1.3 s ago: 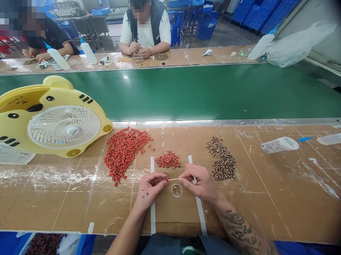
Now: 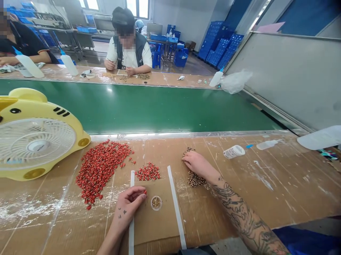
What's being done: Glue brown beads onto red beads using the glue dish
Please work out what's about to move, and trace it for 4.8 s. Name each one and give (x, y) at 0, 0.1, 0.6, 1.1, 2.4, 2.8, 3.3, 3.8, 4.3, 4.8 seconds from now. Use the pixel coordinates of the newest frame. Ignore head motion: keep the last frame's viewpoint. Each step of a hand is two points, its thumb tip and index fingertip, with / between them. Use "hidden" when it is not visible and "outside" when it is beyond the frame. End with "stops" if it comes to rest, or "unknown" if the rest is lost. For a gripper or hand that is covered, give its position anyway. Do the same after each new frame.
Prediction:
red bead: (145, 192) (145, 193) (143, 193) (146, 199) (145, 200) (146, 200) (148, 203) (150, 210) (140, 183) hidden
brown bead: hidden hidden (161, 183) (148, 198) (147, 199) (148, 199) (150, 202) (151, 209) (141, 183) hidden
left hand: (146, 195)/(145, 191) (146, 195)/(145, 191) (144, 195)/(143, 192) (146, 202)/(148, 199) (143, 204)/(147, 200) (143, 205)/(148, 201) (145, 208)/(151, 203) (146, 214)/(150, 211) (137, 186)/(141, 185) (128, 175)/(133, 173)
right hand: (185, 161)/(184, 165) (185, 161)/(184, 165) (163, 184)/(162, 185) (149, 200)/(149, 200) (149, 200)/(149, 203) (151, 201)/(151, 203) (151, 203)/(152, 206) (151, 208)/(154, 209) (165, 179)/(165, 180) (167, 183)/(167, 187)

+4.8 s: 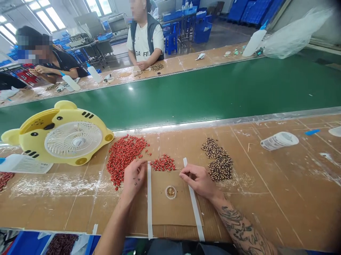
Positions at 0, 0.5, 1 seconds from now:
left hand: (144, 165)/(148, 163) (139, 159)/(143, 159) (140, 158)/(141, 160)
right hand: (181, 174)/(182, 179) (171, 187)/(168, 183) (171, 188)/(171, 189)

